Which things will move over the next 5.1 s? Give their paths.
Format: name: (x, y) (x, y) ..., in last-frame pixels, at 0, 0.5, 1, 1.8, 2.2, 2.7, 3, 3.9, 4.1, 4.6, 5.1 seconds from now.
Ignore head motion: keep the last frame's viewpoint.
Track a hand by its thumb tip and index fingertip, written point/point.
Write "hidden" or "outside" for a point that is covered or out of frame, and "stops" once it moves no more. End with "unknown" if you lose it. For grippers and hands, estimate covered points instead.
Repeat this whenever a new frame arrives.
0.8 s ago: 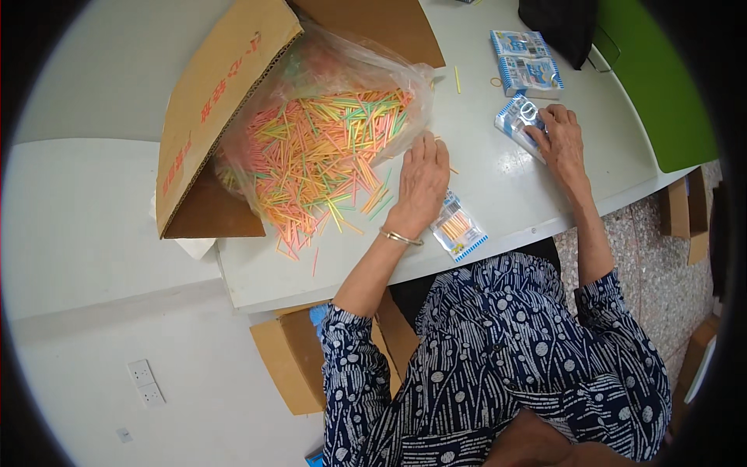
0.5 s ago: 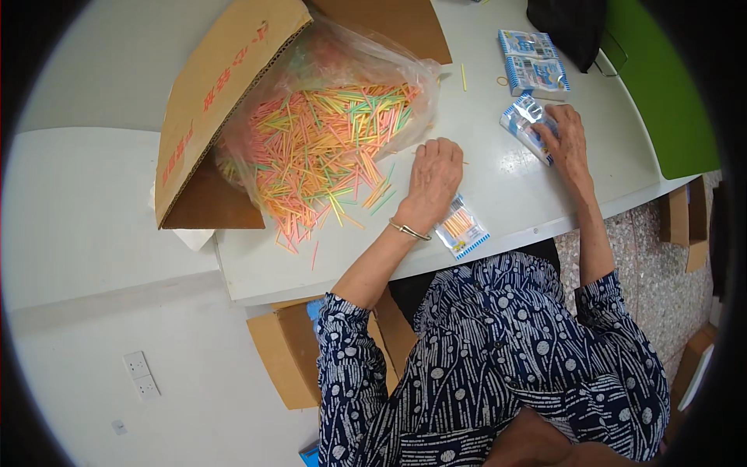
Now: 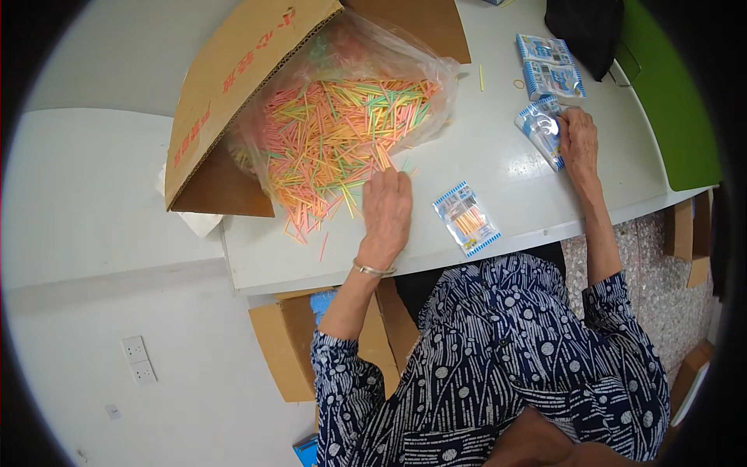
blue and clear plastic packet: (544, 132) (506, 143) (466, 175) stops
left hand: (402, 197)/(403, 182) (389, 186)/(370, 170) (380, 168)/(365, 164) (393, 191)/(356, 171) (375, 202)/(333, 188) (366, 213)/(334, 192) (341, 202)/(332, 183) (360, 178)/(357, 168) (356, 179)/(352, 169) (345, 172)/(349, 165) (336, 169)/(343, 163)
right hand: (563, 119)/(564, 116) (521, 131)/(518, 126) (478, 159)/(477, 164) (479, 156)/(473, 158) (481, 157)/(475, 158) (478, 158)/(472, 158) stops

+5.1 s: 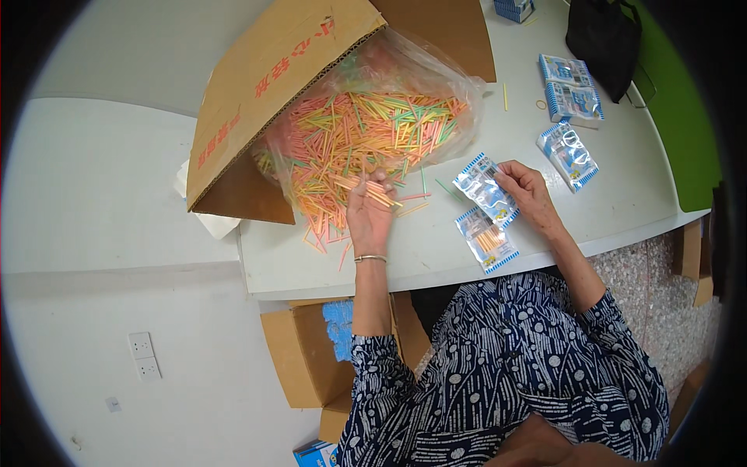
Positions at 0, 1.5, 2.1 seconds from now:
blue and clear plastic packet: (487, 191) (445, 175) (458, 214)
small bunch of colored sticks: (370, 193) (408, 192) (383, 183)
left hand: (362, 181)/(368, 175) (417, 182)/(415, 176) (372, 167)/(377, 169)
right hand: (498, 177)/(492, 179) (452, 159)/(451, 169) (461, 197)/(458, 200)

